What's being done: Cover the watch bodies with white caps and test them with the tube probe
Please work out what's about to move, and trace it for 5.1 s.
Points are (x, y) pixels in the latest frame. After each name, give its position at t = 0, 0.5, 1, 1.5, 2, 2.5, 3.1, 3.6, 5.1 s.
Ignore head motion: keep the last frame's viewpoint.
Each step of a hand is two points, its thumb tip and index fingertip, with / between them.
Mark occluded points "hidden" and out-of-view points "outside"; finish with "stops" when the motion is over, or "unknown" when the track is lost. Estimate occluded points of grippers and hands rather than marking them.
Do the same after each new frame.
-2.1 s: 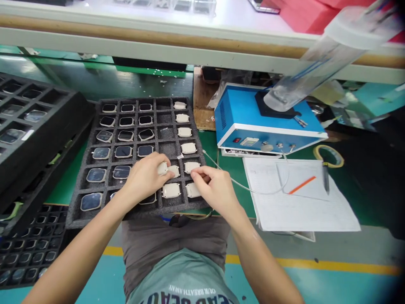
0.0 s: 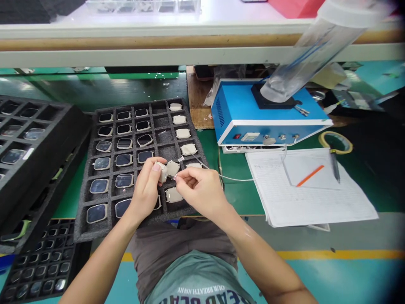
white-capped watch body: (162, 173) (164, 174) (157, 173) (159, 169) (168, 169) (170, 170) (170, 170) (170, 170) (172, 166)
clear tube probe: (235, 179) (235, 179) (235, 179) (234, 174) (241, 170) (237, 172) (233, 171) (232, 170) (249, 162)
left hand: (159, 163)/(167, 164) (163, 166)/(169, 167) (170, 170)/(166, 168) (162, 169)/(161, 160) (175, 175)/(167, 166) (175, 176)/(170, 166) (175, 177)/(171, 165) (175, 177)/(171, 165) (174, 173)/(168, 163)
right hand: (177, 180)/(174, 183) (170, 178)/(169, 176) (216, 177)/(230, 167) (240, 165)/(240, 176) (197, 164)/(196, 159) (195, 170)/(187, 166) (194, 168)/(186, 167) (194, 168)/(186, 167) (192, 163)/(182, 163)

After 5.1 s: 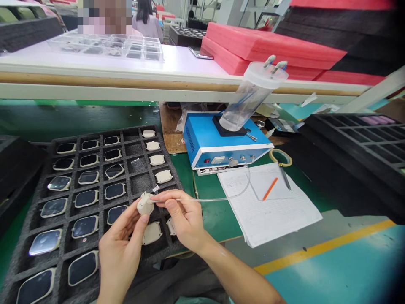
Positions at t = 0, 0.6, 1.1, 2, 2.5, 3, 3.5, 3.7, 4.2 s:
white-capped watch body: (146, 204) (145, 204) (145, 204) (145, 205) (144, 205) (143, 184) stops
white-capped watch body: (147, 208) (147, 208) (147, 208) (147, 208) (147, 208) (147, 208) (149, 207) (145, 212) (149, 220)
clear tube probe: (218, 199) (218, 200) (218, 199) (216, 202) (217, 202) (223, 210) stops
left hand: (149, 213)/(143, 199) (150, 213)/(143, 198) (150, 212)/(143, 198) (149, 214)/(144, 199) (145, 214)/(141, 200) (140, 187)/(142, 177) (148, 211)/(148, 198) (148, 211)/(150, 202) (155, 218)/(146, 208)
right hand: (167, 200)/(156, 200) (167, 199)/(156, 200) (167, 200)/(156, 200) (166, 202)/(157, 201) (167, 202)/(159, 198) (158, 189)/(159, 194) (163, 189)/(161, 191) (171, 195)/(172, 197) (162, 213)/(162, 214)

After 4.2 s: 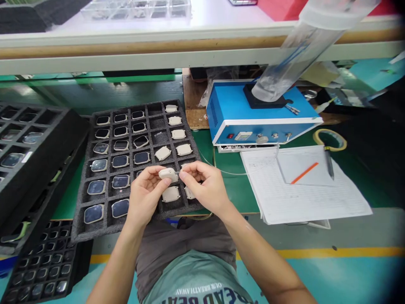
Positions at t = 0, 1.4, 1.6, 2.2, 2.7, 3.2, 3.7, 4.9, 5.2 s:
white-capped watch body: (168, 175) (154, 176) (158, 173) (160, 170) (164, 171) (165, 170) (164, 168) (163, 168) (163, 173)
clear tube probe: (233, 173) (230, 171) (229, 160) (231, 178) (234, 177) (237, 177) (233, 175) stops
left hand: (173, 178)/(166, 170) (165, 175)/(157, 170) (159, 173)/(158, 164) (164, 174)/(158, 165) (170, 177)/(162, 167) (169, 177)/(163, 167) (170, 175)/(162, 165) (167, 173)/(160, 163) (161, 174)/(161, 166)
right hand: (180, 174)/(180, 176) (234, 168)/(233, 169) (224, 158)/(226, 155) (178, 171)/(177, 169) (178, 171)/(176, 170) (178, 170)/(175, 170) (177, 168)/(173, 170) (175, 168)/(172, 165) (173, 173)/(166, 172)

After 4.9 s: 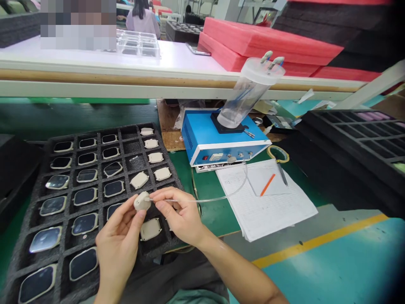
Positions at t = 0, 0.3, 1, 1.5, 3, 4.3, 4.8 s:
white-capped watch body: (142, 202) (142, 208) (156, 211) (149, 207) (211, 133) stops
watch body with dark screen and white back: hidden hidden hidden hidden (115, 261) (139, 211) (148, 207)
clear tube probe: (215, 199) (212, 199) (212, 199) (212, 195) (213, 203) (225, 209) (223, 209)
left hand: (148, 207)/(139, 196) (140, 210)/(140, 198) (158, 216)/(150, 199) (149, 211)/(140, 198) (133, 181)/(138, 178) (142, 212)/(136, 197) (153, 214)/(145, 203)
right hand: (156, 202)/(152, 198) (155, 206)/(146, 206) (166, 210)/(158, 210) (214, 170)/(210, 171) (220, 208)/(216, 202) (172, 207)/(165, 205) (171, 207)/(164, 203)

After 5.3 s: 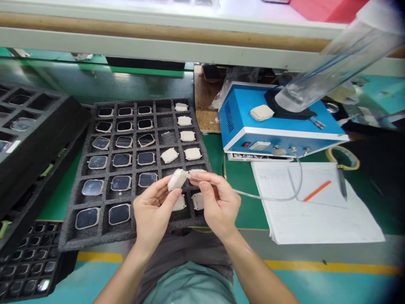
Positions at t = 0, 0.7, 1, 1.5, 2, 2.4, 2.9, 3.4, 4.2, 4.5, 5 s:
watch body with dark screen and white back: (147, 179) (147, 179) (147, 179) (147, 179) (147, 179) (147, 179) (147, 179) (160, 179) (183, 179) (177, 177) (176, 177)
clear tube probe: (261, 198) (264, 196) (262, 193) (263, 192) (264, 193) (263, 192) (264, 192) (280, 204) (272, 202) (267, 201) (264, 200)
left hand: (183, 187)/(175, 176) (184, 187)/(175, 177) (182, 183)/(171, 173) (181, 183)/(171, 173) (183, 185)/(172, 174) (183, 185)/(172, 174) (183, 185)/(172, 174) (168, 181)/(170, 173) (187, 184)/(181, 171) (180, 181)/(172, 172) (180, 183)/(170, 175)
right hand: (201, 182)/(194, 177) (200, 180)/(192, 176) (200, 178)/(191, 174) (200, 179)/(191, 173) (199, 178)/(190, 174) (199, 178)/(191, 173) (199, 178)/(191, 173) (214, 178)/(205, 176) (205, 183)/(198, 180) stops

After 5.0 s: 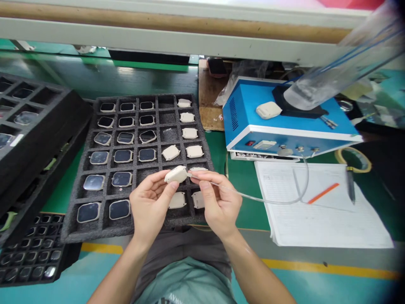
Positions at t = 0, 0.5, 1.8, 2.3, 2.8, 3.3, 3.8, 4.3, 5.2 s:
watch body with dark screen and white back: (176, 175) (176, 175) hidden hidden (175, 169) (177, 171) (177, 173) (176, 173) (167, 135)
clear tube probe: (266, 201) (266, 200) (261, 187) (255, 183) (264, 189) (272, 193) (266, 195) (268, 194) (283, 209)
right hand: (202, 182)/(196, 180) (203, 182)/(196, 179) (199, 171)/(192, 169) (199, 166)/(189, 158) (202, 171)/(192, 168) (201, 174)/(190, 171) (200, 178)/(191, 176) (200, 177)/(190, 175) (206, 183)/(198, 180)

